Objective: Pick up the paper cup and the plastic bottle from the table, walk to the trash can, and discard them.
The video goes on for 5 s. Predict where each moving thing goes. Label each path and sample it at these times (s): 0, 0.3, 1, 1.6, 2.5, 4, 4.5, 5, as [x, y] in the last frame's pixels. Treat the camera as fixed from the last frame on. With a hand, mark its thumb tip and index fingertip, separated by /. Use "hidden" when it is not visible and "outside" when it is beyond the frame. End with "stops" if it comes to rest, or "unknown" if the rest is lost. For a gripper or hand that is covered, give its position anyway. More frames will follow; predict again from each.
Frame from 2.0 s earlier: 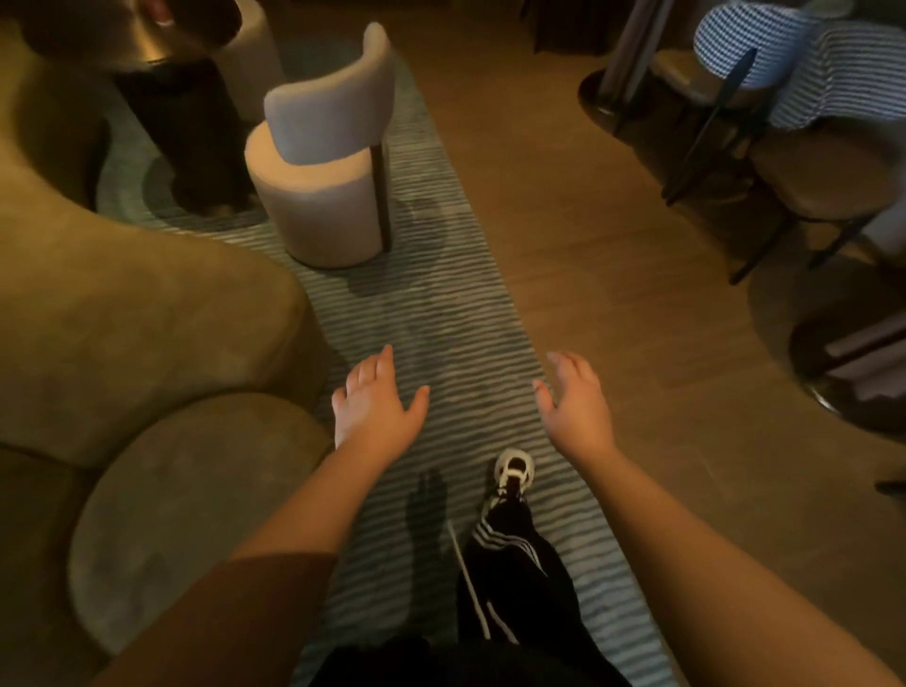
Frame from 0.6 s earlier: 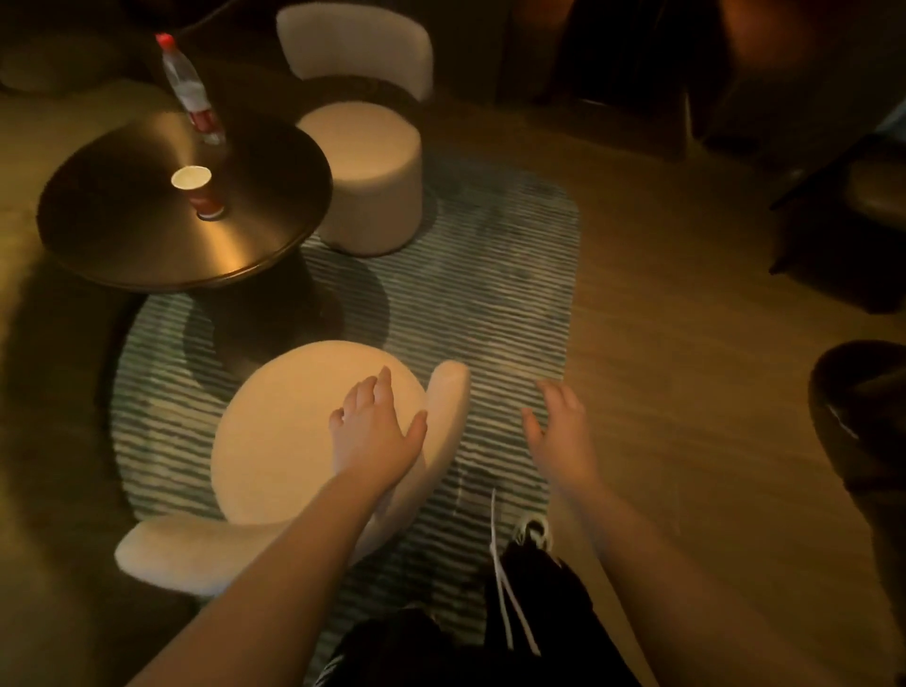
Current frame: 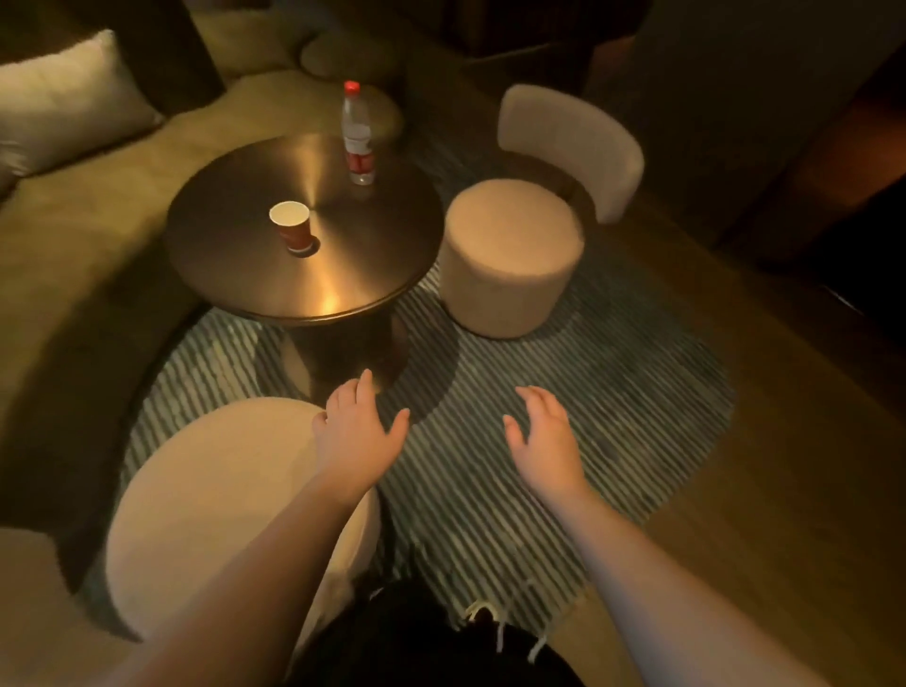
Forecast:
red paper cup: [293, 227] [293, 227] [293, 227] [302, 225] [314, 200] [612, 566] outside outside
clear plastic bottle with red cap: [358, 137] [358, 137] [358, 137] [358, 137] [360, 136] [498, 490] outside outside
left hand: [403, 406]/[365, 367] [389, 339]/[342, 316] [316, 202]/[276, 199] [318, 200]/[278, 201] [333, 172]/[290, 174] [609, 516]/[642, 593] outside outside
right hand: [507, 412]/[519, 387] [483, 335]/[489, 315] [387, 178]/[385, 168] [387, 159]/[385, 147] [353, 128]/[351, 108] [534, 479]/[482, 495] outside outside

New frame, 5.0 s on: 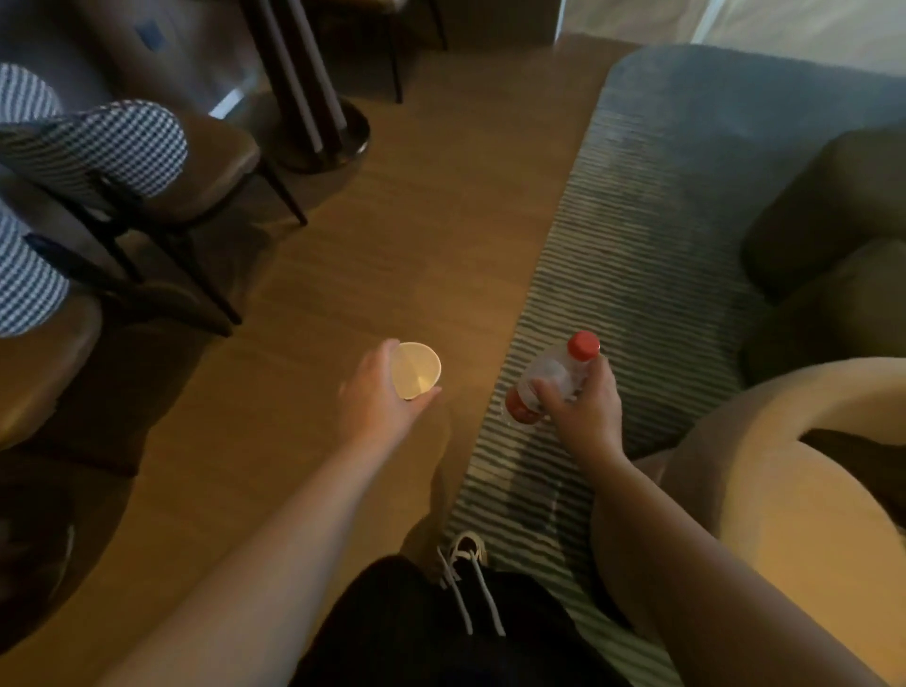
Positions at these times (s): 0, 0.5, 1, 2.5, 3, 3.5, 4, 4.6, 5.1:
red paper cup: [415, 371] [459, 207] [522, 67] outside outside outside outside outside outside
clear plastic bottle with red cap: [549, 380] [558, 249] [595, 120] outside outside outside outside outside outside
left hand: [438, 389]/[398, 343] [474, 222]/[449, 187] [532, 79]/[519, 52] outside outside outside outside outside outside
right hand: [541, 377]/[581, 345] [546, 219]/[579, 206] [586, 69]/[614, 63] outside outside outside outside outside outside

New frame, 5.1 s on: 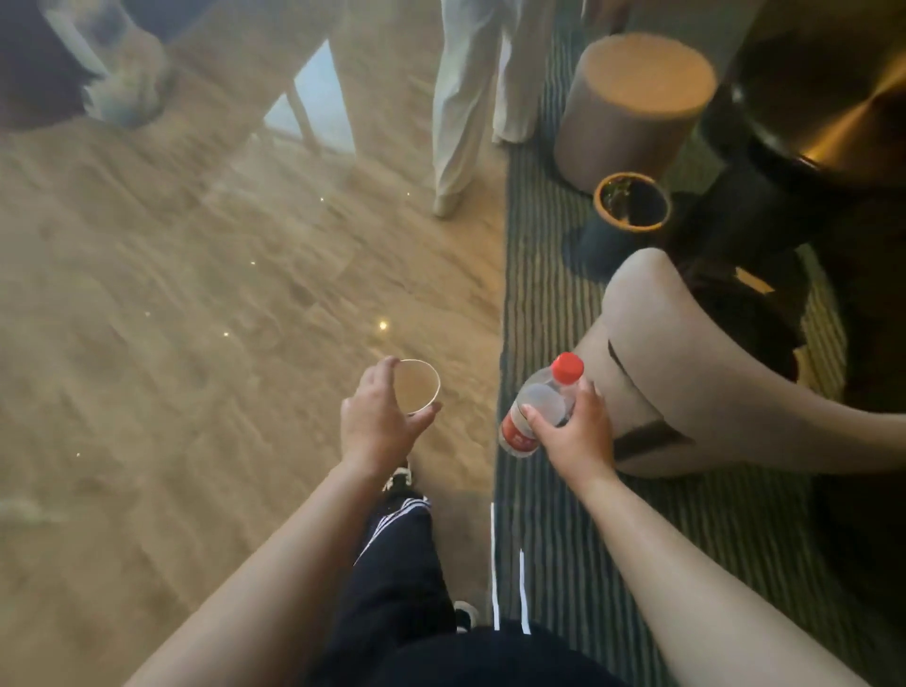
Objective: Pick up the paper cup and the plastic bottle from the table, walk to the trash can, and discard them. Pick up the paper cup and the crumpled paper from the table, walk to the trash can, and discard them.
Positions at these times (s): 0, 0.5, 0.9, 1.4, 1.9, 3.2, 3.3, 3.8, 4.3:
red paper cup: [415, 387] [450, 141] [549, 84] [646, 59] [674, 106] hidden hidden hidden hidden
clear plastic bottle with red cap: [539, 407] [560, 245] [617, 212] [654, 199] [643, 220] [635, 221] stops
left hand: [439, 398]/[397, 356] [462, 153]/[445, 123] [555, 92]/[551, 69] [644, 70]/[656, 48] [669, 112]/[686, 104] [692, 39]/[713, 38] [693, 40]/[718, 42] [678, 77]/[713, 92] [620, 210]/[664, 236]
right hand: [526, 406]/[563, 374] [539, 157]/[570, 151] [610, 109]/[640, 110] [684, 79]/[707, 91] [683, 109]/[699, 123] [688, 72]/[700, 95] [689, 68]/[699, 91] [634, 111]/[631, 136] [544, 245]/[537, 276]

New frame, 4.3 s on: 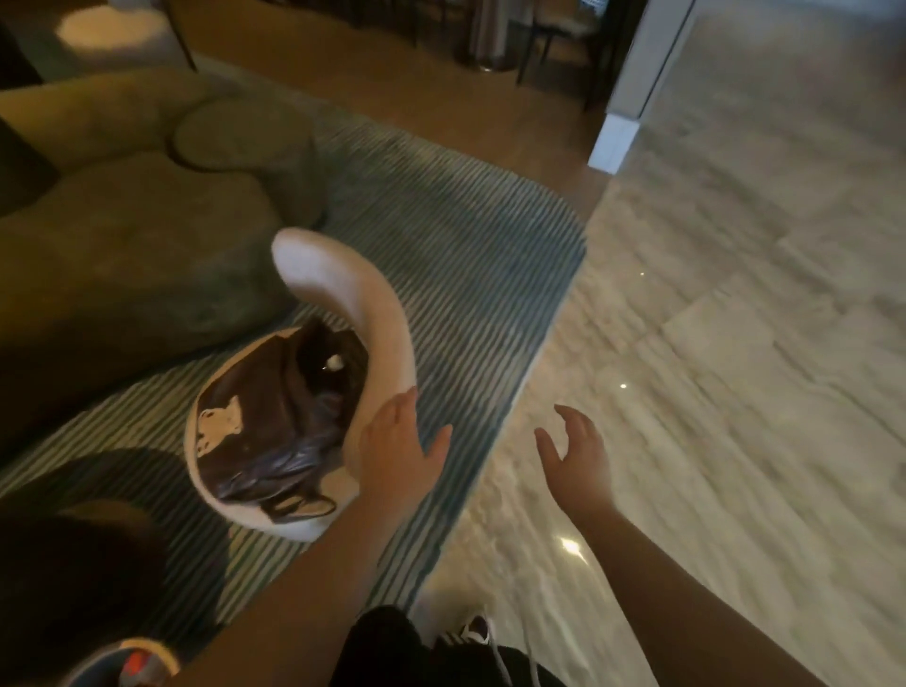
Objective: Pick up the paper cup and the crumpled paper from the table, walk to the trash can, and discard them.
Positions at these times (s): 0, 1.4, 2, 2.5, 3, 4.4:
left hand: [447, 422]/[414, 384] [384, 41]/[360, 42] outside outside outside outside
right hand: [539, 430]/[554, 406] [430, 47]/[432, 47] outside outside outside outside

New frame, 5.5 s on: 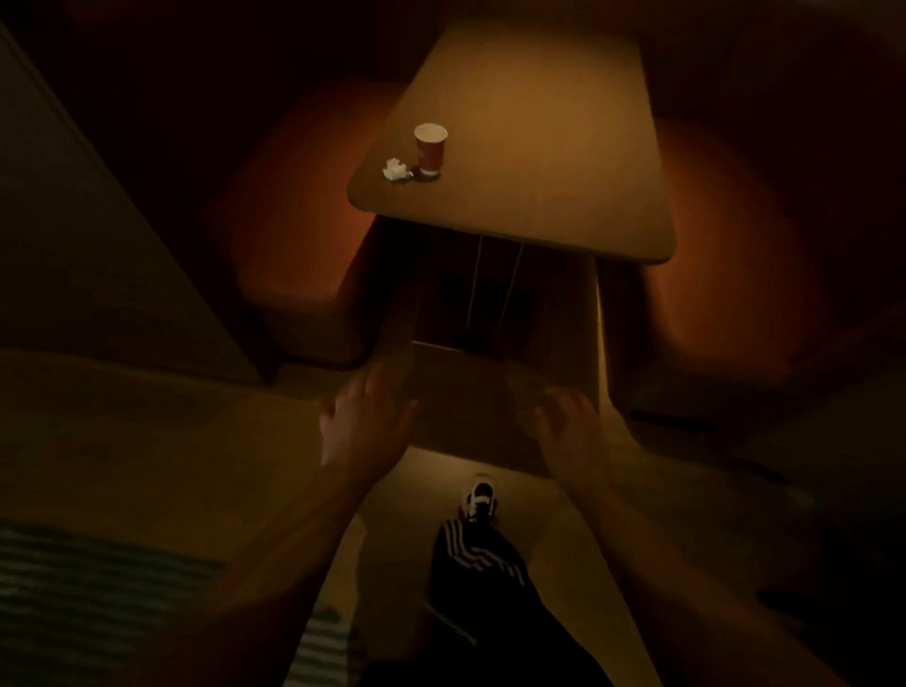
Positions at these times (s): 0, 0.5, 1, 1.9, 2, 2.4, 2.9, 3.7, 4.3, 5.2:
red paper cup: [430, 149] [430, 149] [430, 149] [415, 151] [400, 158] [313, 211] [232, 457] hidden hidden hidden
crumpled white paper: [396, 170] [396, 170] [396, 170] [374, 176] [361, 183] [300, 252] [285, 537] hidden hidden hidden
left hand: [414, 400]/[378, 362] [417, 196]/[389, 184] [410, 160]/[388, 141] [375, 177]/[371, 177] [362, 184]/[355, 184] [304, 253]/[291, 256] [290, 531]/[282, 549] unknown
right hand: [540, 408]/[546, 388] [496, 196]/[499, 187] [434, 145]/[460, 121] [408, 149]/[413, 123] [395, 157]/[395, 131] [324, 213]/[294, 184] [274, 458]/[186, 449] unknown

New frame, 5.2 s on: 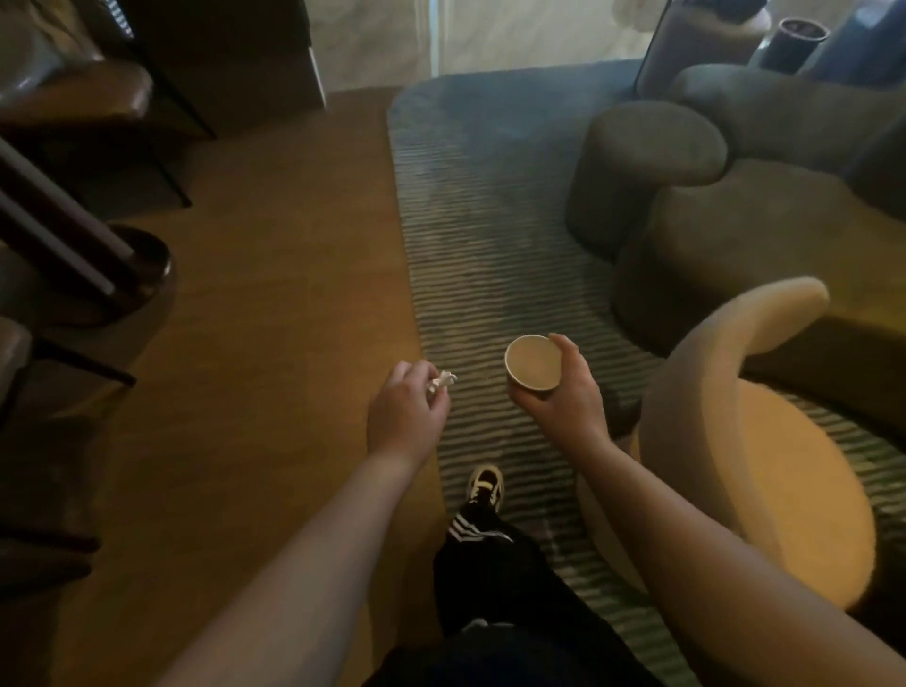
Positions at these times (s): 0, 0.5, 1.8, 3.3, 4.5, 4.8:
red paper cup: [534, 364] [543, 154] outside outside outside outside
crumpled white paper: [440, 381] [468, 151] outside outside outside outside
left hand: [442, 388]/[436, 385] [471, 149]/[469, 148] outside outside outside outside
right hand: [511, 385]/[552, 332] [526, 160]/[558, 126] outside outside outside outside

